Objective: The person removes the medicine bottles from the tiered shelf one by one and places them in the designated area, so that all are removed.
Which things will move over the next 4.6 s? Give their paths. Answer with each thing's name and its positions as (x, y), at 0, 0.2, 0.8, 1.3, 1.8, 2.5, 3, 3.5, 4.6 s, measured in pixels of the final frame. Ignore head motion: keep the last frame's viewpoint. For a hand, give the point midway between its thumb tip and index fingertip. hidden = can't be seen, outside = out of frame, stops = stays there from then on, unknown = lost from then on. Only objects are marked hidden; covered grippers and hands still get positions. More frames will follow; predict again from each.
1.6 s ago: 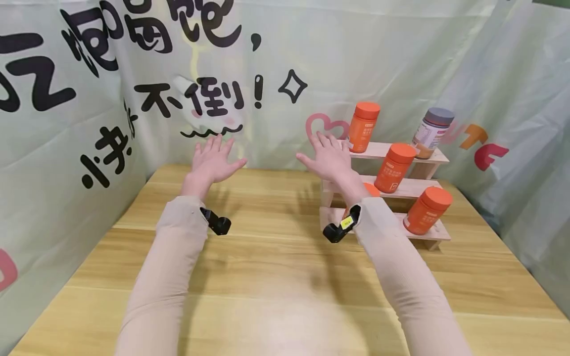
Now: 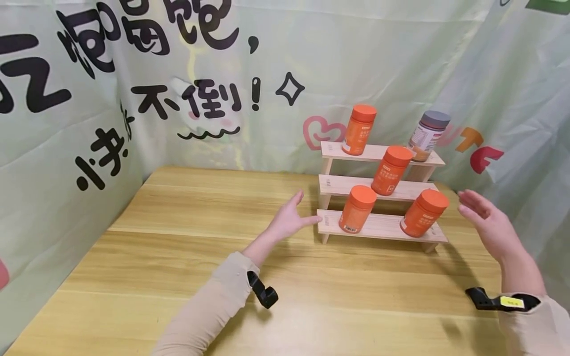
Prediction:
three-tier wooden shelf: (380, 191) (380, 191) (380, 191) (380, 191) (377, 191) (356, 193) (335, 194) (316, 194) (300, 193)
gray-capped medicine bottle: (428, 136) (428, 136) (428, 136) (428, 136) (425, 137) (402, 138) (380, 138) (360, 138) (343, 135)
orange medicine bottle: (359, 130) (359, 130) (359, 130) (359, 130) (357, 131) (333, 130) (311, 131) (291, 130) (276, 129)
orange medicine bottle: (391, 171) (391, 171) (391, 171) (391, 171) (388, 171) (365, 173) (342, 173) (321, 173) (305, 171)
left hand: (316, 203) (321, 209) (328, 218) (328, 219) unknown
right hand: (469, 198) (463, 213) (444, 229) (441, 227) (440, 230) (417, 235) (400, 239) (381, 239) (366, 234)

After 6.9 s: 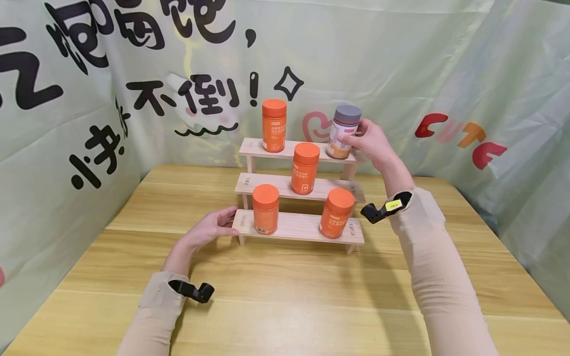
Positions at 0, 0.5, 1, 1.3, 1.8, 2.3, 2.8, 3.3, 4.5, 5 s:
gray-capped medicine bottle: (343, 132) (356, 132) (391, 137) (401, 156) (397, 184) (393, 196) (392, 200) stops
right hand: (349, 128) (361, 128) (395, 133) (406, 153) (403, 183) (398, 195) (399, 198) (401, 199) (422, 152) (389, 124)

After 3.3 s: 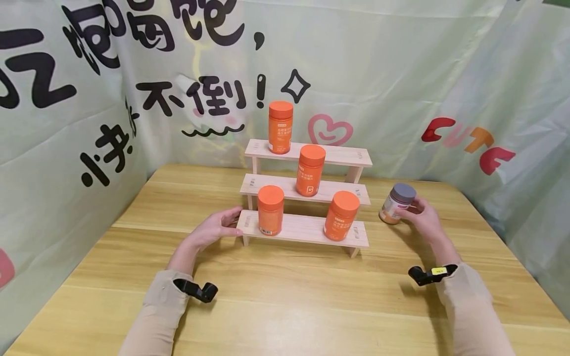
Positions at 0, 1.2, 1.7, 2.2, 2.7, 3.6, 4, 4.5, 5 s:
orange medicine bottle: (281, 128) (281, 128) (281, 128) (281, 128) (281, 128) (281, 128) (280, 128) (286, 124) (315, 112)
right hand: (406, 203) (429, 155) (395, 128) (353, 112) (316, 103) (286, 110) (284, 114) (291, 109) (322, 98)

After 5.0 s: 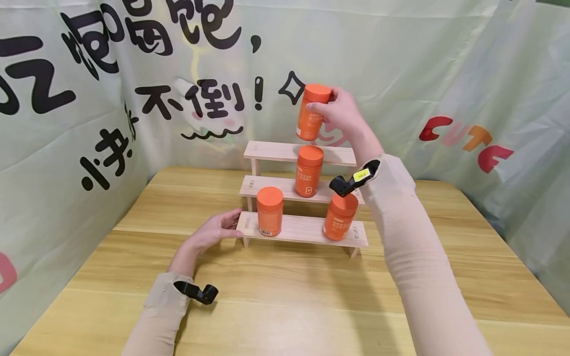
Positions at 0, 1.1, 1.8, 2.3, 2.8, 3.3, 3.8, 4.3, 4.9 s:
orange medicine bottle: (313, 113) (394, 134) (435, 162) (446, 183) (442, 199) (434, 206) stops
right hand: (318, 99) (404, 121) (448, 150) (456, 174) (453, 192) (447, 197) (442, 199) (447, 198) (464, 187)

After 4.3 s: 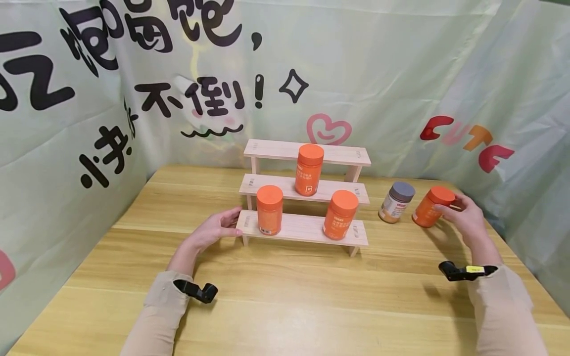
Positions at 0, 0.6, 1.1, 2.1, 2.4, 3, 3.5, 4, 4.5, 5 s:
orange medicine bottle: (309, 169) (309, 169) (309, 169) (309, 169) (309, 169) (309, 169) (306, 171) (308, 170) (326, 162) (354, 161)
right hand: (447, 198) (465, 187) (443, 164) (362, 147) (345, 146) (321, 153) (311, 160) (314, 157) (332, 149) (362, 146)

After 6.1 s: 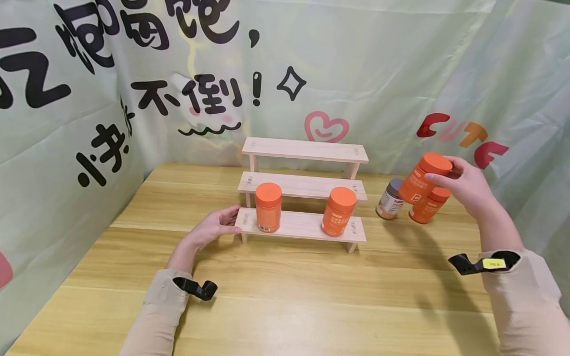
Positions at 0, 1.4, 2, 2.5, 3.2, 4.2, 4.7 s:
orange medicine bottle: (424, 179) (423, 218) (424, 219) (423, 221) (419, 223) stops
right hand: (439, 167) (436, 209) (436, 212) (437, 213) (448, 201) (408, 182) (380, 184)

